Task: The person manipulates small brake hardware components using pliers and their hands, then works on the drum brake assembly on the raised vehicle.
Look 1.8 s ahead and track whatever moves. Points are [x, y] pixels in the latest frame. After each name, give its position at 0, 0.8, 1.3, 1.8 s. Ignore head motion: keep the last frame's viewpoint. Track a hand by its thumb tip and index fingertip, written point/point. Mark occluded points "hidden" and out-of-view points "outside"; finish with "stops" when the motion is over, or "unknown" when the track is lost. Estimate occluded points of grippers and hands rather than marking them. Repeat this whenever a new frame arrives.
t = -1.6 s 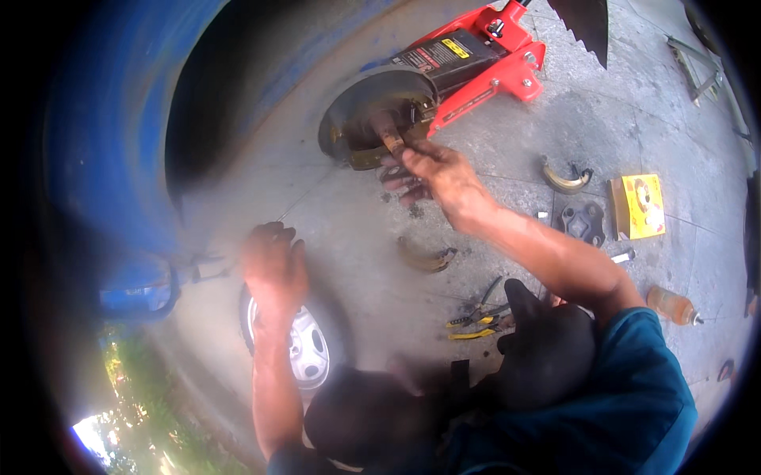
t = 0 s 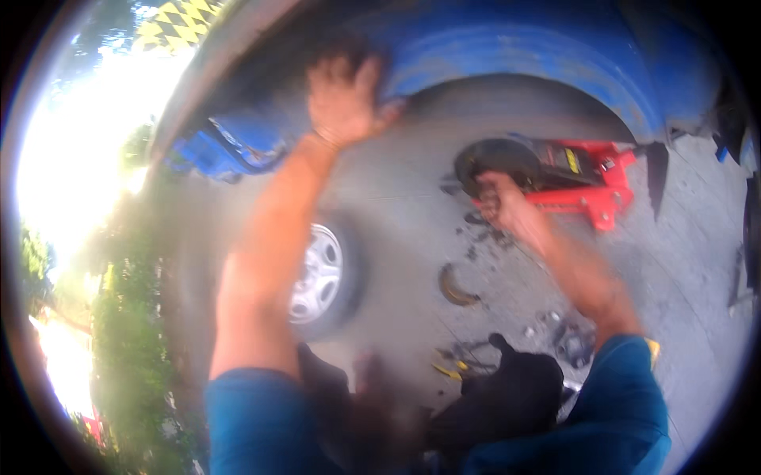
left hand: [404, 103]/[387, 51] [405, 97]/[386, 43] [397, 85]/[379, 37] [338, 176]/[334, 142]
right hand: [485, 172]/[489, 182] [484, 174]/[496, 181] [504, 192]/[477, 206] [479, 255]/[491, 253]

